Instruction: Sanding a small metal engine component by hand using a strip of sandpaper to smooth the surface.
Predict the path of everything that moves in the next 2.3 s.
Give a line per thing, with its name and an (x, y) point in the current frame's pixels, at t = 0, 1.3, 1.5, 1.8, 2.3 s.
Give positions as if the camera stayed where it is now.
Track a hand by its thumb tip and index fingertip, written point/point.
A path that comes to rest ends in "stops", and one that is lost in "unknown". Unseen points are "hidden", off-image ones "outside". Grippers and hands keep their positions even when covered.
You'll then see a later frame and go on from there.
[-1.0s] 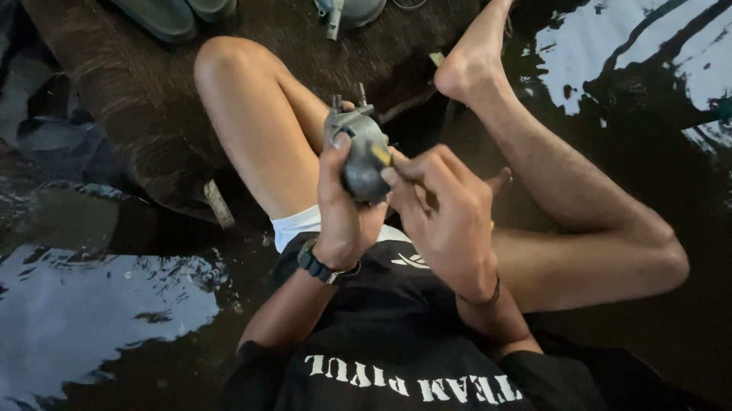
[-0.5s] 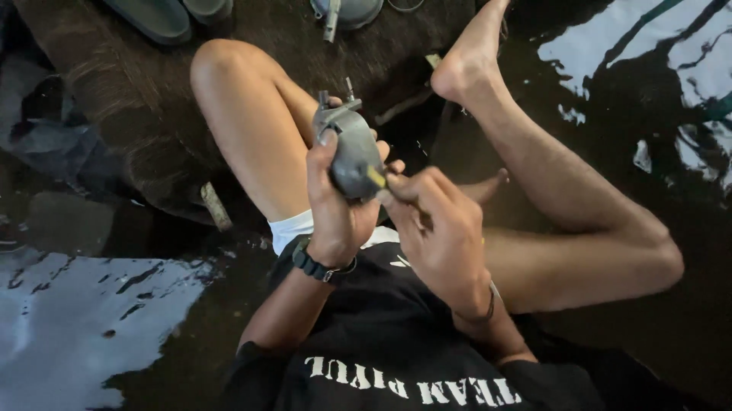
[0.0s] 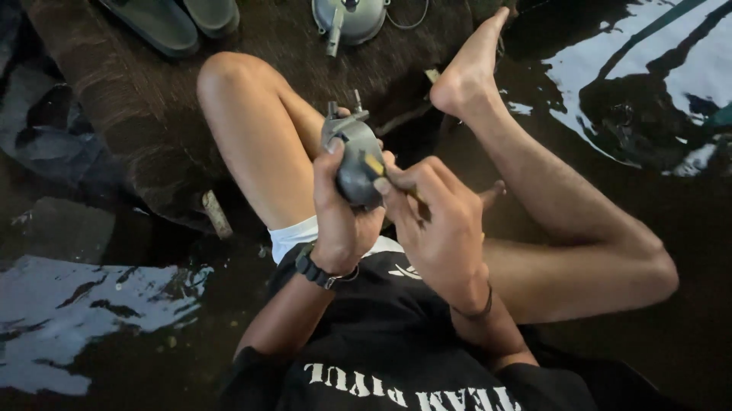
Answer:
gray metal engine component: (356, 160) (351, 155) (346, 153) (340, 150) (346, 152)
yellow sandpaper strip: (374, 166) (375, 166) (373, 177) (372, 189) (372, 174)
left hand: (324, 132)/(357, 135) (323, 131)/(353, 138) (310, 129)/(343, 140) (307, 126)/(340, 133) (314, 129)/(348, 138)

